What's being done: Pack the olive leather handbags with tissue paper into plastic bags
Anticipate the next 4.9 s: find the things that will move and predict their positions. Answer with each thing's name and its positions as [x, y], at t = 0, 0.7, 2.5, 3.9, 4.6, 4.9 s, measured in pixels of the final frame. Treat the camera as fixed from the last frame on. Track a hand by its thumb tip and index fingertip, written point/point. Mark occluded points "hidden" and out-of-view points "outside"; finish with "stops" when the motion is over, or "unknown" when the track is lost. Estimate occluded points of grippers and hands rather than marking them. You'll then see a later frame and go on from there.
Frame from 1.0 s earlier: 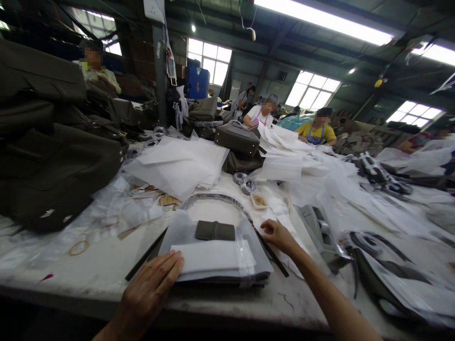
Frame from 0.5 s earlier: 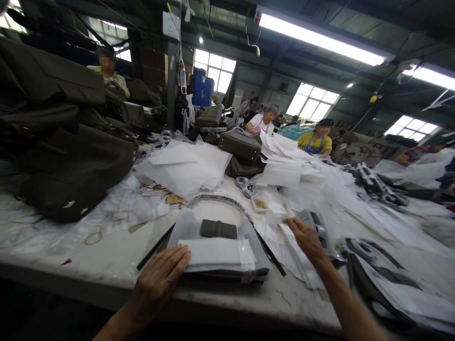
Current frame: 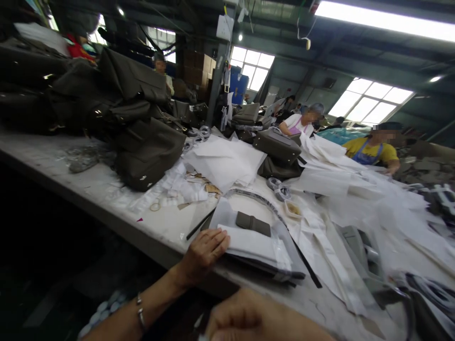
tissue-wrapped olive leather handbag: [250, 240] [250, 240] [257, 218] [251, 235] stops
long translucent tissue strip: [203, 337] [231, 236] [206, 225] [227, 219] [231, 224] [229, 220]
left hand: [221, 247]/[230, 240] [219, 247]/[231, 239] [205, 231]/[207, 215] [223, 248]/[235, 241] [221, 243]/[231, 236] [219, 243]/[231, 237]
right hand: [217, 338]/outside [236, 196]/[237, 199] unknown

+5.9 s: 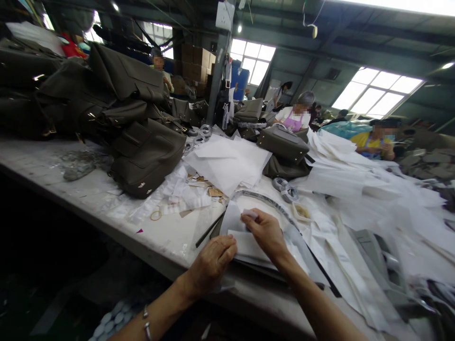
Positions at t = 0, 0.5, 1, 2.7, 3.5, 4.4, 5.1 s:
tissue-wrapped olive leather handbag: [259, 242] [266, 249] [267, 248] [267, 241] [266, 246] [262, 242] [265, 246]
coiled strap wrapped in tissue: [289, 194] [289, 194] [289, 194] [305, 199] [281, 184] stops
right hand: [243, 217]/[242, 221] [240, 256]/[232, 254] [245, 290]/[235, 277] [308, 209]/[306, 205] [240, 301]/[230, 280] [222, 301]/[222, 293] [238, 287]/[233, 291]

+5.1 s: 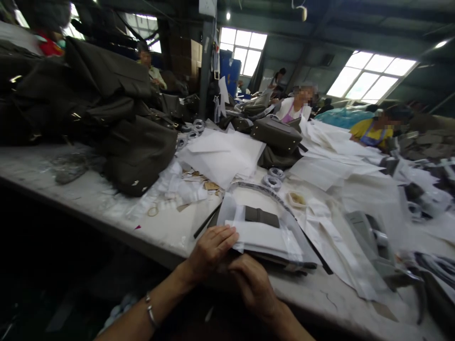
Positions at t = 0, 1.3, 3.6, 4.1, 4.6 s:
long translucent tissue strip: [237, 223] [224, 239] [233, 223] [235, 222] [238, 222]
piece of clear tape: hidden hidden [299, 150] [351, 188] [440, 254]
right hand: [234, 273]/[229, 276] [227, 209]/[226, 211] [310, 163]/[312, 163] unknown

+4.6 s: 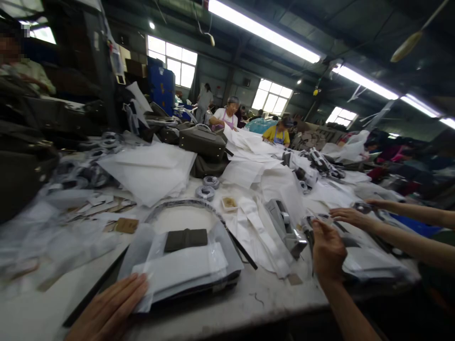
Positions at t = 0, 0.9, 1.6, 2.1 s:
long translucent tissue strip: [151, 265] [136, 316] [142, 281] [144, 274]
piece of clear tape: [315, 222] [142, 316] [137, 304] [145, 282]
left hand: [128, 306]/[149, 284] [132, 315]/[148, 293] [140, 334]/[143, 305] [140, 295]/[143, 300]
right hand: [316, 224]/[317, 223] outside [162, 312]/[140, 318] [153, 276]/[157, 285]

